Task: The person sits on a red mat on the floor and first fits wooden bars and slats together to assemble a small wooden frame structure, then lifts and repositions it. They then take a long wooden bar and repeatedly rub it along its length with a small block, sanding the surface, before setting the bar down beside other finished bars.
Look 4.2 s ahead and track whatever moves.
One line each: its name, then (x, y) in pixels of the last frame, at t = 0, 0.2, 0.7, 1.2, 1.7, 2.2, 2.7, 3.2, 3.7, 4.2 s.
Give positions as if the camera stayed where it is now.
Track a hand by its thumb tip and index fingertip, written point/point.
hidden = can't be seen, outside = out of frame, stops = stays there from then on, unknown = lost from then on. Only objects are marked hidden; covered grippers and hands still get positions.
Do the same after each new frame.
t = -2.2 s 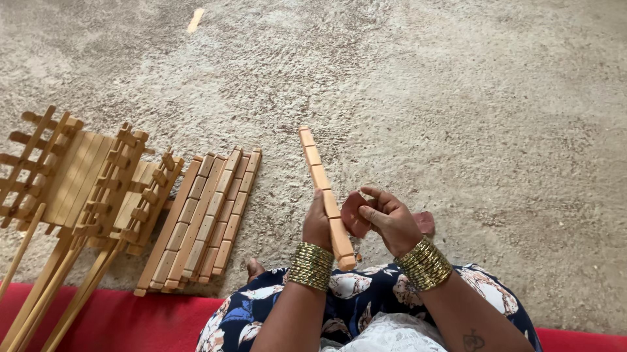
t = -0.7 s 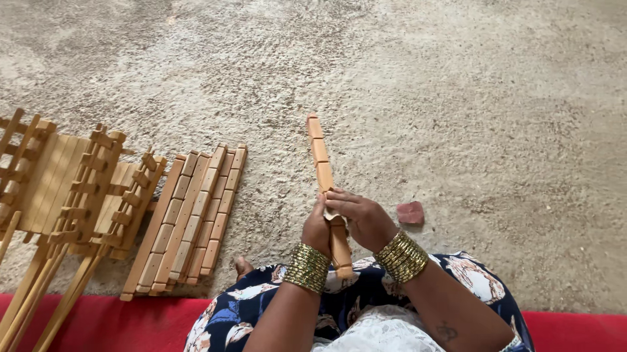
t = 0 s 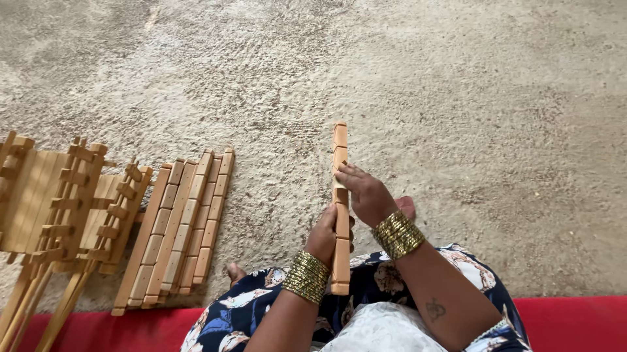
orange-brown notched wooden bar: (341, 207) (328, 202) (343, 211) (288, 193) (284, 194) (322, 201) (310, 207) (300, 210) (307, 178) (299, 188)
reddish sandpaper piece with pale backing: (340, 182) (327, 191) (344, 174) (303, 232) (301, 231) (323, 192) (312, 233) (321, 275) (322, 215) (305, 226)
left hand: (330, 206)/(348, 216) (320, 202)/(339, 208) (338, 210)/(350, 215) (279, 190)/(300, 194) (273, 195)/(293, 196) (325, 207)/(320, 189) (309, 206)/(321, 211) (292, 206)/(318, 208) (301, 177)/(320, 178) (288, 187)/(312, 190)
right hand: (348, 183)/(336, 174) (336, 192)/(324, 187) (349, 172)/(339, 165) (317, 225)/(299, 224) (317, 233)/(297, 231) (336, 195)/(321, 189) (316, 229)/(307, 228) (338, 276)/(319, 275) (339, 220)/(321, 205) (307, 236)/(299, 219)

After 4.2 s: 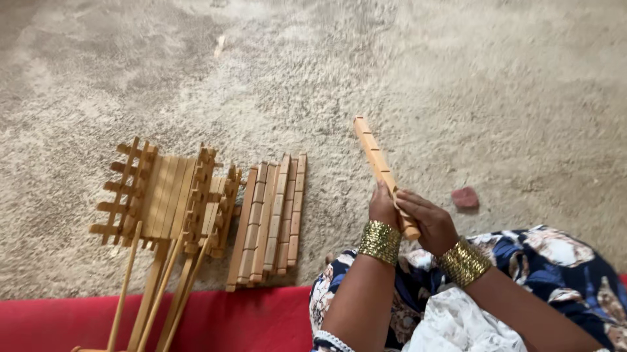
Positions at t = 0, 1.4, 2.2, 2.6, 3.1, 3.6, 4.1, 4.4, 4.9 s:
orange-brown notched wooden bar: (385, 177) (405, 182) (381, 181) (411, 186) (468, 161) (505, 179) (505, 188) (514, 182) (517, 179)
reddish sandpaper piece with pale backing: (400, 205) (419, 189) (411, 212) (431, 197) (489, 164) hidden hidden hidden hidden
left hand: (376, 176)/(396, 178) (419, 186)/(415, 188) (376, 182)/(399, 185) (420, 198)/(420, 191) (507, 209)/(481, 174) (523, 217)/(525, 197) (524, 201)/(534, 195) (531, 205)/(536, 203) (500, 200)/(485, 175)
right hand: (400, 215)/(395, 199) (420, 191)/(409, 185) (418, 213)/(408, 206) (429, 195)/(418, 178) (485, 167)/(481, 156) (518, 176)/(516, 168) (512, 181)/(514, 178) (518, 178)/(523, 175) (527, 171)/(516, 162)

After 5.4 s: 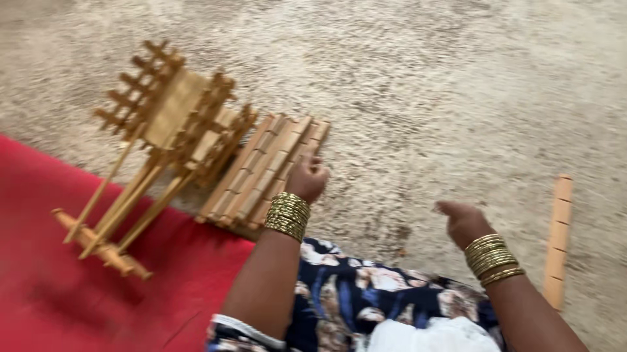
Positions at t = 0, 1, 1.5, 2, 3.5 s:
pale notched wooden bar: (277, 166) (292, 134) (377, 165) (406, 187) (406, 121)
reddish sandpaper piece with pale backing: hidden (301, 180) (382, 192) (410, 215) hidden
left hand: (325, 170)/(315, 150) (291, 164)/(283, 166) (375, 171)/(383, 174) (397, 193)/(412, 192) (423, 148)/(412, 127)
right hand: (452, 217)/(438, 201) (305, 187)/(298, 169) (382, 192)/(380, 175) (422, 226)/(409, 207) outside/(357, 342)

